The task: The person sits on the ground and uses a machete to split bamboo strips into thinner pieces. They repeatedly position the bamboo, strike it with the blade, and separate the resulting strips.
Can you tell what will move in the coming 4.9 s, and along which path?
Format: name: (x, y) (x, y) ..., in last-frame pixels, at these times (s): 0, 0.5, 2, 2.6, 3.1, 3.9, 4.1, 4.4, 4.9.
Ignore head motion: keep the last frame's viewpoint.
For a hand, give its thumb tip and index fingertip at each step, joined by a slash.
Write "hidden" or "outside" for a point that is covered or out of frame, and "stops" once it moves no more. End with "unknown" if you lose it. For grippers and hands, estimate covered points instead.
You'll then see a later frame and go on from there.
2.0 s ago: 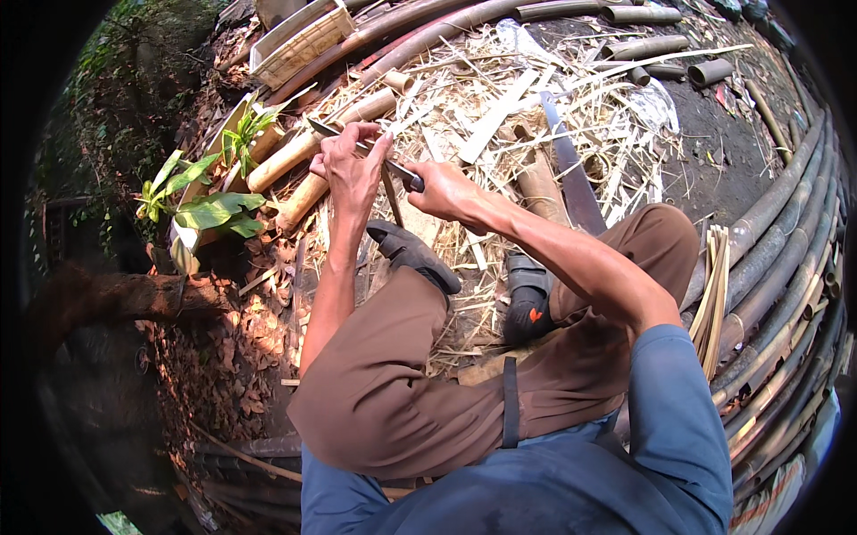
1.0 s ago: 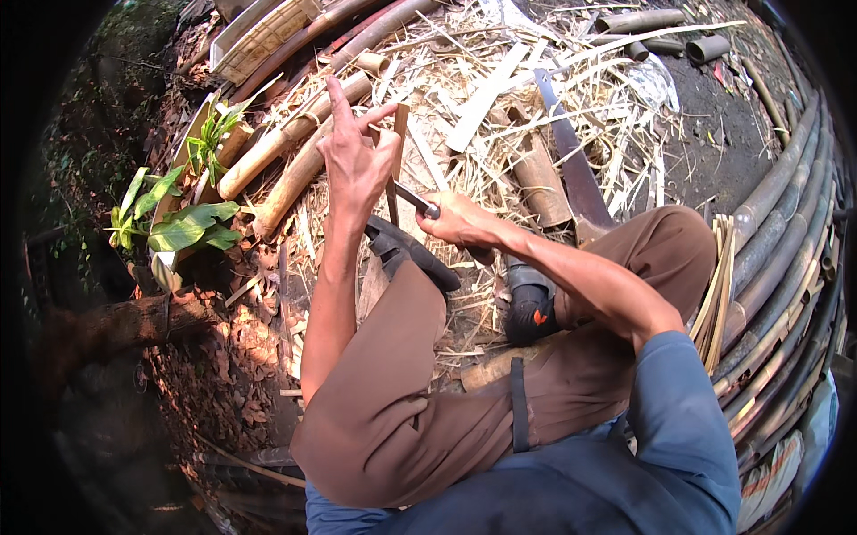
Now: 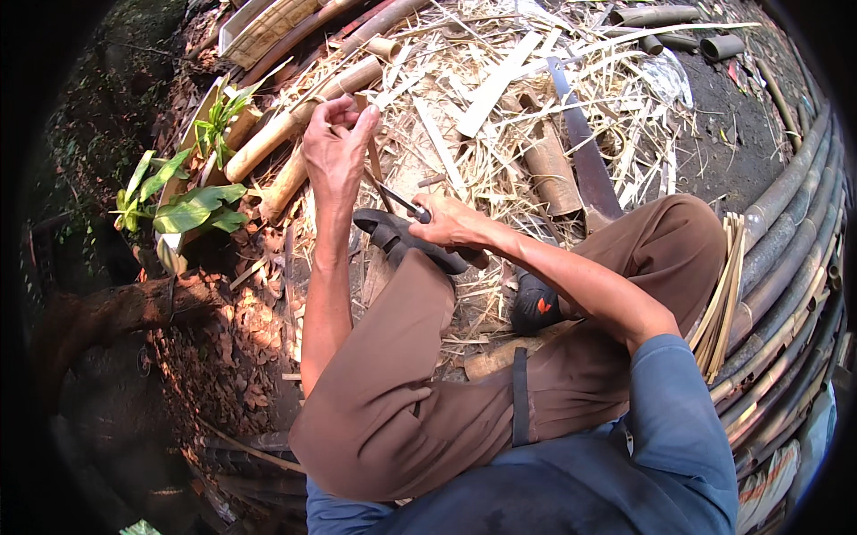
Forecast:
machete with black handle: (398, 201) (389, 223) (403, 274) (434, 270) (436, 241) (416, 256) (418, 259) (418, 262) (419, 234)
bamboo strip, split lengthwise: (375, 160) (363, 195) (329, 270) (324, 276) (321, 319) (354, 292) (356, 299) (354, 312) (341, 418)
left hand: (379, 109)/(346, 100) (347, 143)/(322, 148) (246, 292)/(277, 285) (248, 301)/(275, 290) (286, 312)/(294, 296) (320, 291)/(334, 272) (324, 307)/(333, 286) (314, 322)/(324, 303) (326, 435)/(328, 436)
right hand: (417, 228)/(413, 213) (420, 250)/(423, 236) (422, 293)/(436, 294) (451, 279)/(467, 285) (456, 235)/(457, 226) (449, 286)/(423, 277) (462, 285)/(430, 281) (461, 297)/(430, 294) (446, 238)/(438, 227)

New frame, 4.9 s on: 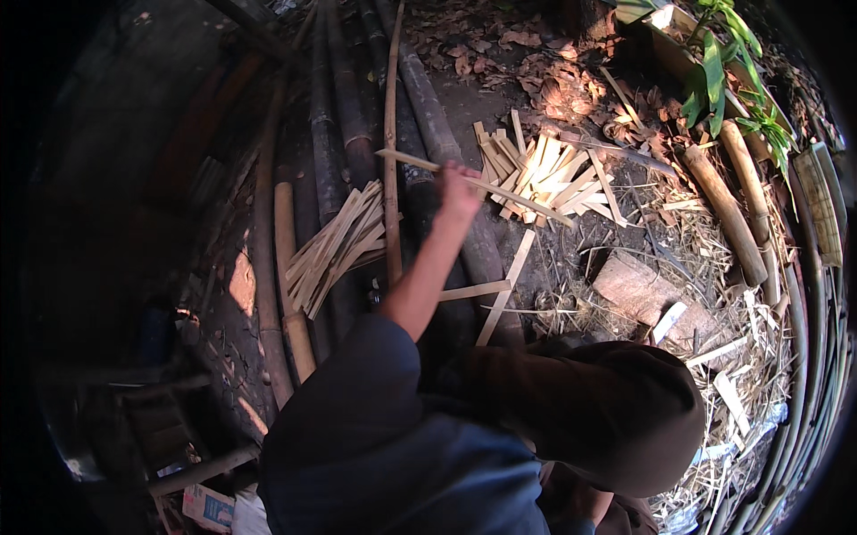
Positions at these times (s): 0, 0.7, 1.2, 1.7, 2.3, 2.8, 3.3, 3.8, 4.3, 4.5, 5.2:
machete with black handle: (666, 324) (664, 329) (637, 342) (637, 342) (637, 342) (630, 333) (682, 354) (692, 282) (660, 313) (648, 317) (664, 302)
bamboo strip, split lengthwise: (475, 185) (328, 238) hidden hidden hidden hidden hidden hidden hidden hidden hidden
flat bamboo strip: (714, 353) (714, 353) (714, 353) (707, 361) (729, 308) (751, 239) (718, 262) (728, 305) (723, 305) (720, 300) (724, 294)
left hand: (451, 160)/(451, 163) (339, 248)/(325, 244) (349, 166)/(335, 164) (624, 247)/(629, 249) (745, 228)/(733, 236) (773, 202)/(775, 182) (732, 188)/(732, 192) (734, 228)/(720, 244) (738, 226)/(724, 241) (741, 224)/(730, 239) (732, 215)/(724, 233)
right hand: (650, 340)/(657, 332) (642, 380)/(641, 379) (655, 359)/(654, 372) (649, 365)/(648, 380) (682, 376)/(692, 370) (596, 355)/(616, 357) (639, 378)/(661, 379) (666, 323)/(657, 321) (642, 332)/(632, 337) (632, 342)/(621, 347) (652, 324)/(641, 325)

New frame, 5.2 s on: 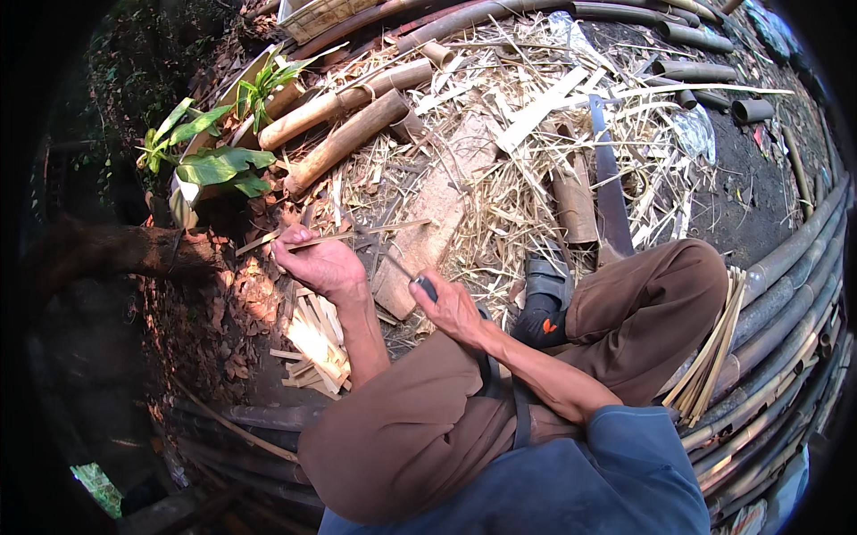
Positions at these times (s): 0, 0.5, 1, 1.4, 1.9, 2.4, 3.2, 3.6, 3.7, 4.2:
machete with black handle: (399, 266) (443, 254) (446, 245) (362, 257) (373, 258) (451, 246) (453, 251) (356, 267) (384, 259) (434, 243)
flat bamboo strip: (352, 234) (354, 230) (352, 231) (362, 237) (362, 239) (367, 234) (357, 240) (365, 251) stops
left hand: (271, 245)/(293, 245) (268, 240)/(292, 238) (268, 227)/(280, 215) (279, 235)/(297, 240) (285, 239)/(304, 245) (292, 231)/(310, 240) (265, 242)/(289, 249) (264, 269)/(304, 280) (258, 264)/(298, 275) (268, 265)/(306, 273)
right hand: (415, 286)/(425, 289) (456, 277)/(467, 278) (456, 266)/(463, 269) (396, 296)/(401, 291) (416, 288)/(427, 286) (457, 262)/(464, 265) (464, 276)/(474, 279) (396, 299)/(404, 288) (412, 290)/(422, 283) (449, 266)/(459, 270)

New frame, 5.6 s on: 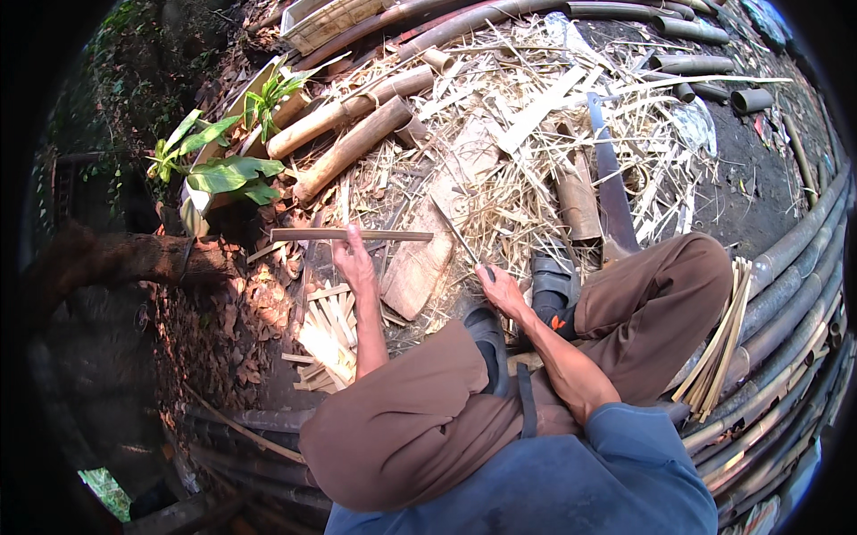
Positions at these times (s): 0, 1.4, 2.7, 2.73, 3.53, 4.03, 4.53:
machete with black handle: (463, 243) (463, 260) (464, 260) (462, 260) (467, 217) (427, 257) (465, 257)
flat bamboo strip: (352, 235) (370, 231) (367, 234) (368, 235) (359, 214) (357, 252) (361, 247)
left hand: (349, 227)/(356, 233) (283, 242)/(309, 235) (301, 231)/(309, 224) (302, 232)/(309, 224) (315, 199)/(320, 186) (289, 261)/(309, 257) (290, 252)/(308, 248)
right hand: (479, 268)/(484, 277) (471, 277)/(481, 280) (475, 282)/(483, 286) (471, 285)/(480, 287) (483, 268)/(494, 269) (455, 291)/(464, 282) (472, 275)/(484, 281)

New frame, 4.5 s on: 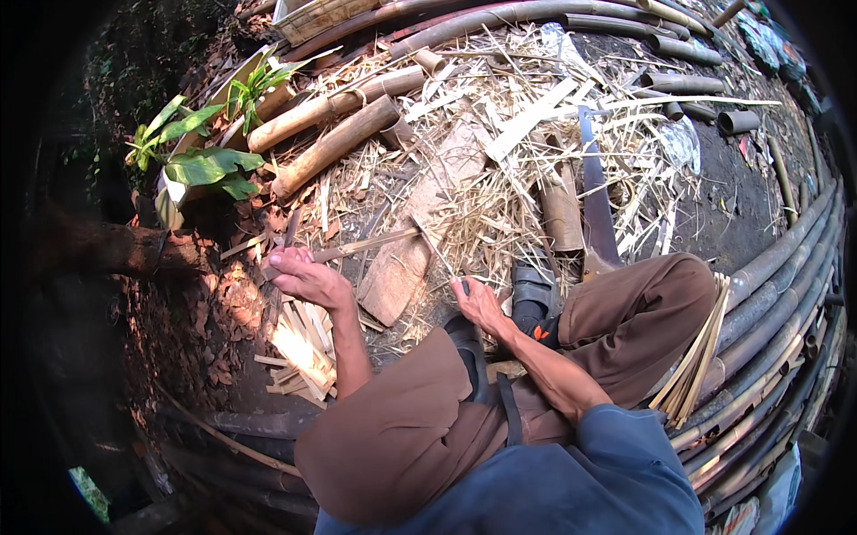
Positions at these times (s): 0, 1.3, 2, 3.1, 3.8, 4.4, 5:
machete with black handle: (443, 261) (460, 252) (430, 270) (391, 280) (427, 263) (441, 268) (445, 265)
flat bamboo strip: (341, 250) (372, 253) (323, 266) (339, 255) (343, 255) (343, 261) (348, 268)
left hand: (269, 253)/(287, 249) (368, 254)/(377, 257) (247, 312)/(258, 283) (271, 257)/(282, 260) (277, 257)/(288, 257) (277, 274)/(295, 263) (273, 310)/(298, 267)
right hand: (451, 280)/(462, 285) (462, 271)/(469, 278) (442, 297)/(458, 299) (420, 304)/(432, 300) (441, 285)/(452, 290) (449, 290)/(461, 294) (455, 287)/(466, 294)

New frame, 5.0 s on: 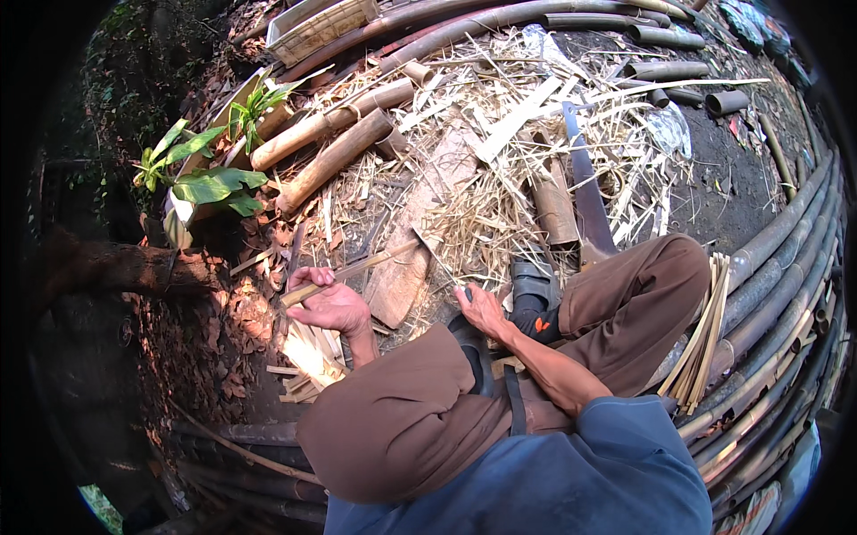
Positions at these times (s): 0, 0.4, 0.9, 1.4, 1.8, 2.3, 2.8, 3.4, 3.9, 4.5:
machete with black handle: (446, 267) (447, 256) (436, 204) (401, 193) (402, 213) (406, 217) (372, 195) (368, 207) (379, 199) (406, 174)
flat bamboo strip: (349, 270) (372, 287) (334, 242) (363, 227) (413, 223) (413, 225) (403, 223) (379, 243) (384, 228) (402, 197)
left hand: (281, 311)/(303, 271) (363, 269)/(370, 260) (328, 223)/(320, 216) (345, 225)/(373, 213) (399, 225)/(426, 232) (401, 227)/(428, 232) (388, 224)/(418, 229) (301, 265)/(312, 232) (387, 186)/(362, 167) (409, 148)/(396, 133)
right hand: (456, 287)/(469, 294) (463, 279)/(471, 293) (455, 262)/(463, 255) (435, 248)/(422, 212) (436, 238)/(444, 263) (438, 245)/(421, 240) (428, 259)/(408, 220) (418, 239)/(415, 203) (407, 229)/(413, 199) (432, 209)/(433, 195)

